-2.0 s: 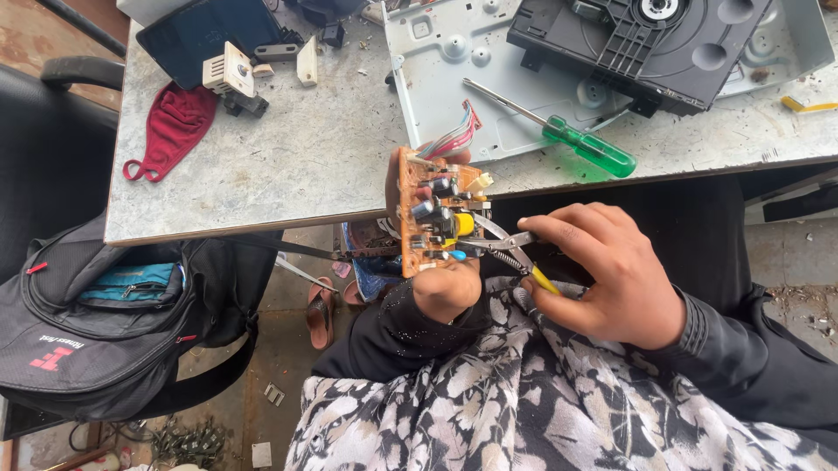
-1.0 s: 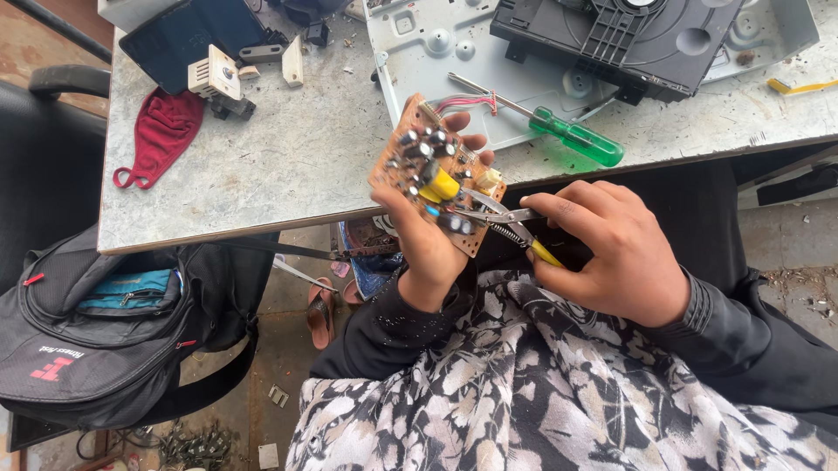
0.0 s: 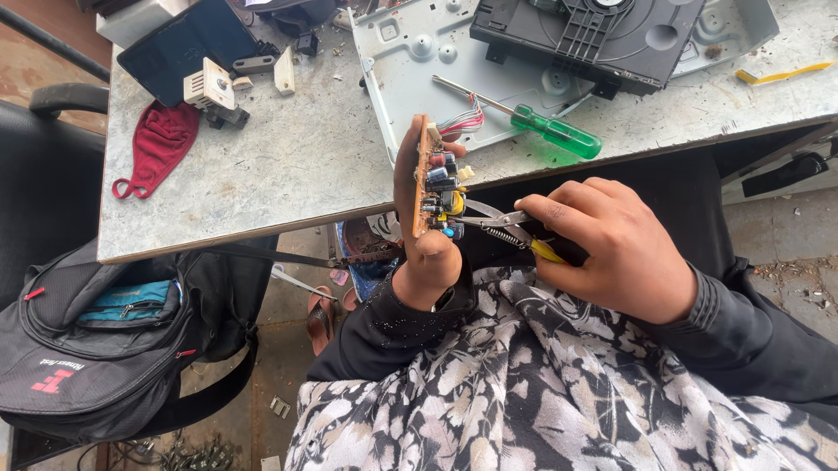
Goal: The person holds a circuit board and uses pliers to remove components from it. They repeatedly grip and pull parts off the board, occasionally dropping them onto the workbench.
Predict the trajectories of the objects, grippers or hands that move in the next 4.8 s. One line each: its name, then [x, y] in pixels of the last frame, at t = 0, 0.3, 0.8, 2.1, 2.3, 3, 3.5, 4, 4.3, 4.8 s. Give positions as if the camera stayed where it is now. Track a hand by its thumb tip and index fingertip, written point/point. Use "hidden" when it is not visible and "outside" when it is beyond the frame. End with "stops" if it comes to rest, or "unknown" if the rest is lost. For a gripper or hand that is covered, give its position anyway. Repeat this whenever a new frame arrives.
brown circuit board with yellow transformer: [436, 182] [424, 177] [445, 181] [429, 180] [429, 171] [456, 177] [455, 175] [444, 194] [432, 171] [467, 177]
cutters with yellow and black handles: [508, 224] [504, 213] [508, 231] [502, 217] [503, 216] [536, 215] [517, 240] [513, 250] [515, 251] [541, 221]
left hand: [418, 257]/[418, 126] [370, 199]/[427, 120] [421, 262]/[437, 122] [359, 168]/[431, 111] [357, 167]/[432, 109] [408, 211]/[467, 130] [434, 252]/[442, 124] [462, 257]/[410, 145] [397, 217]/[410, 112] [396, 173]/[488, 131]
right hand: [542, 259]/[522, 203] [534, 243]/[517, 197] [542, 272]/[517, 217] [531, 238]/[514, 197] [536, 250]/[519, 198] [564, 254]/[548, 196] [541, 272]/[522, 226] [522, 276]/[511, 242] [531, 282]/[527, 245] [568, 256]/[562, 194]

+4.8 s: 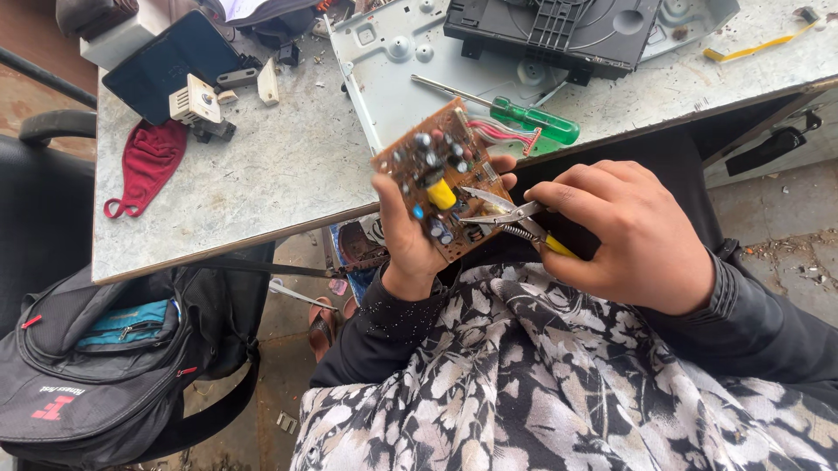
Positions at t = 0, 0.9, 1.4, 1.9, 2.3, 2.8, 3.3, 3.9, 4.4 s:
brown circuit board with yellow transformer: [443, 181] [420, 184] [439, 183] [453, 185] [445, 182] [434, 188] [416, 179] [414, 176] [393, 175]
cutters with yellow and black handles: [520, 217] [532, 203] [518, 207] [523, 200] [523, 200] [540, 203] outside outside hidden
left hand: [372, 182]/[460, 134] [335, 179]/[427, 122] [354, 172]/[449, 125] [373, 157]/[455, 118] [364, 163]/[444, 115] [376, 224]/[430, 139] [344, 199]/[416, 122] [343, 192]/[409, 121] [336, 206]/[360, 110]
right hand: [549, 249]/[537, 190] [555, 233]/[542, 181] [543, 235]/[534, 187] [541, 230]/[541, 184] [544, 230]/[544, 184] [563, 230]/[558, 176] outside outside unknown

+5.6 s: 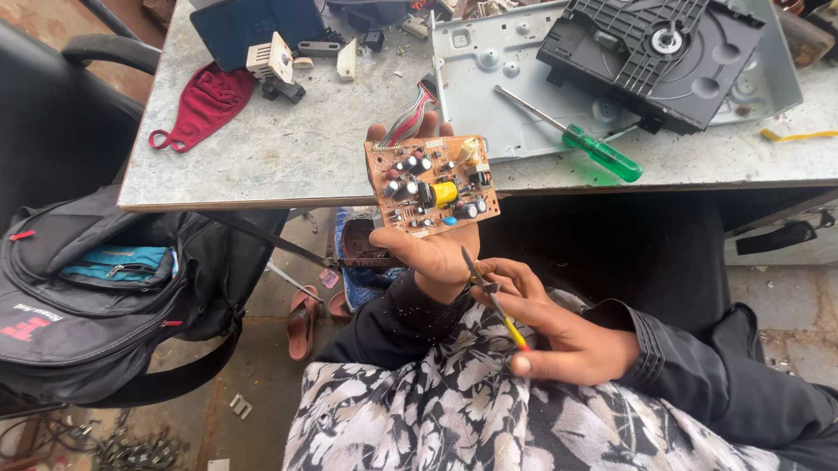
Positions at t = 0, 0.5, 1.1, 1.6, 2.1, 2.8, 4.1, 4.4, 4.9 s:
brown circuit board with yellow transformer: [432, 186] [446, 200] [450, 209] [445, 192] [422, 187] [419, 189] [443, 186] [435, 185] [426, 187]
pliers with red and yellow handles: [487, 290] [496, 284] [500, 296] [462, 363] [522, 297] [519, 288] [532, 231] [522, 237] [512, 230]
left hand: [365, 246]/[377, 128] [399, 283]/[395, 155] [429, 286]/[391, 176] [345, 206]/[391, 134] [312, 192]/[370, 123] [312, 213]/[364, 135] [388, 164]/[411, 119] [404, 157]/[412, 121] [375, 156]/[402, 130]
right hand: [523, 367]/[486, 297] [534, 293]/[498, 303] [524, 308]/[478, 268] [509, 386]/[473, 342] [566, 332]/[541, 344] [575, 368]/[518, 314] [561, 254]/[545, 221] [556, 271]/[537, 226] [550, 276]/[522, 213]

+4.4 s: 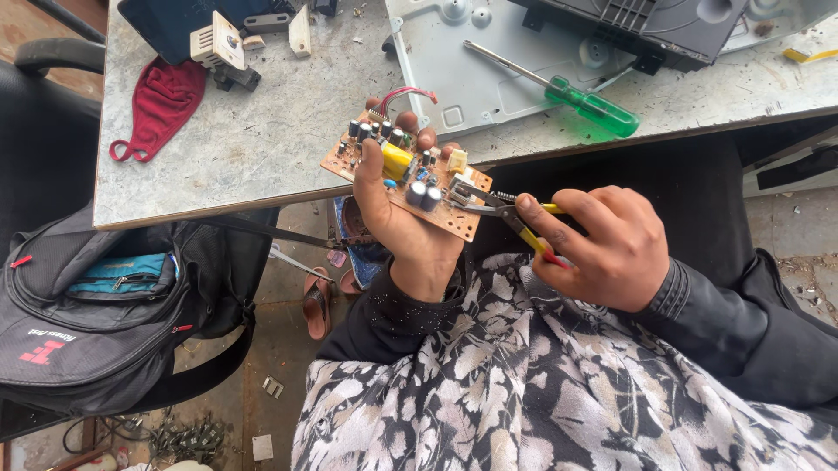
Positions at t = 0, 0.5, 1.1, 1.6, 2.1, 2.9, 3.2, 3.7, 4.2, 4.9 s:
brown circuit board with yellow transformer: [406, 171] [396, 174] [390, 167] [396, 169] [381, 168] [393, 170] [388, 162] [398, 176] [394, 164] [400, 156]
pliers with red and yellow handles: [511, 213] [496, 210] [500, 206] outside [539, 199] [510, 215] [508, 210] [516, 206] [514, 214] [517, 228]
left hand: [365, 147]/[373, 102] [334, 149]/[361, 115] [344, 150]/[349, 100] [338, 150]/[355, 100] [344, 172]/[326, 103] [417, 184]/[354, 98] [342, 157]/[352, 98] [350, 186]/[354, 116] [362, 176]/[386, 112] [348, 140]/[397, 87]
right hand: [550, 246]/[522, 202] [542, 254]/[501, 192] [535, 260]/[494, 192] [698, 69]/outside [582, 237]/[567, 164] [550, 258]/[516, 193] [547, 256]/[512, 179] [543, 258]/[526, 177] [546, 256]/[512, 190] [543, 275]/[512, 214]

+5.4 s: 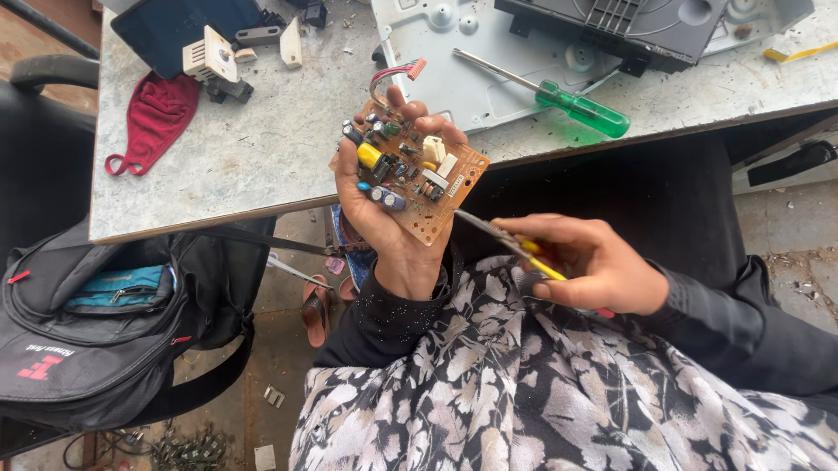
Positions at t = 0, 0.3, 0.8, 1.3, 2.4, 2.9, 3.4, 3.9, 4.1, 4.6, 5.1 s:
brown circuit board with yellow transformer: [409, 166] [404, 168] [386, 177] [384, 169] [385, 229] [381, 185] [406, 200] [410, 181] [402, 182] [435, 180] [427, 170]
pliers with red and yellow handles: [511, 241] [524, 220] [512, 226] [508, 233] [494, 235] [513, 222] [514, 218] [518, 209] [519, 210] [534, 225] [543, 231]
left hand: [343, 144]/[390, 91] [337, 147]/[381, 92] [339, 179]/[365, 113] [334, 168]/[361, 105] [378, 283]/[348, 186] [319, 200]/[344, 131] [414, 229]/[377, 157] [356, 194]/[387, 131] [350, 198]/[373, 133] [375, 188]/[432, 125] [347, 150]/[408, 91]
right hand: [538, 290]/[500, 226] [553, 262]/[528, 189] [540, 261]/[513, 201] [531, 275]/[502, 212] [519, 281]/[487, 216] [534, 258]/[514, 190] [536, 245]/[516, 189] [539, 251]/[518, 184] [539, 243]/[524, 180] [550, 265]/[527, 196] [567, 256]/[547, 195]

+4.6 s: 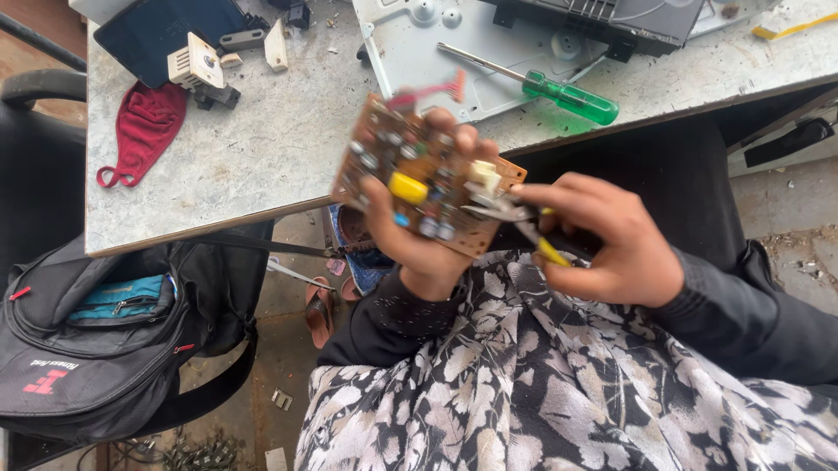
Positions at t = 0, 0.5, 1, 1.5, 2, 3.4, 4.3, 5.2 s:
brown circuit board with yellow transformer: [423, 177] [415, 167] [421, 169] [393, 163] [433, 155] [544, 146] [494, 80] outside
pliers with red and yellow handles: [525, 218] [535, 224] [537, 217] [657, 83] outside outside stops
left hand: [362, 187]/[417, 121] [333, 151]/[391, 88] [340, 144]/[400, 95] [312, 157]/[366, 95] [376, 141]/[400, 78] [551, 151]/[550, 85] [499, 67]/[494, 10] outside
right hand: [544, 258]/[518, 189] [561, 248]/[537, 187] [561, 250]/[540, 185] [649, 148]/[673, 57] outside [757, 83]/outside outside unknown

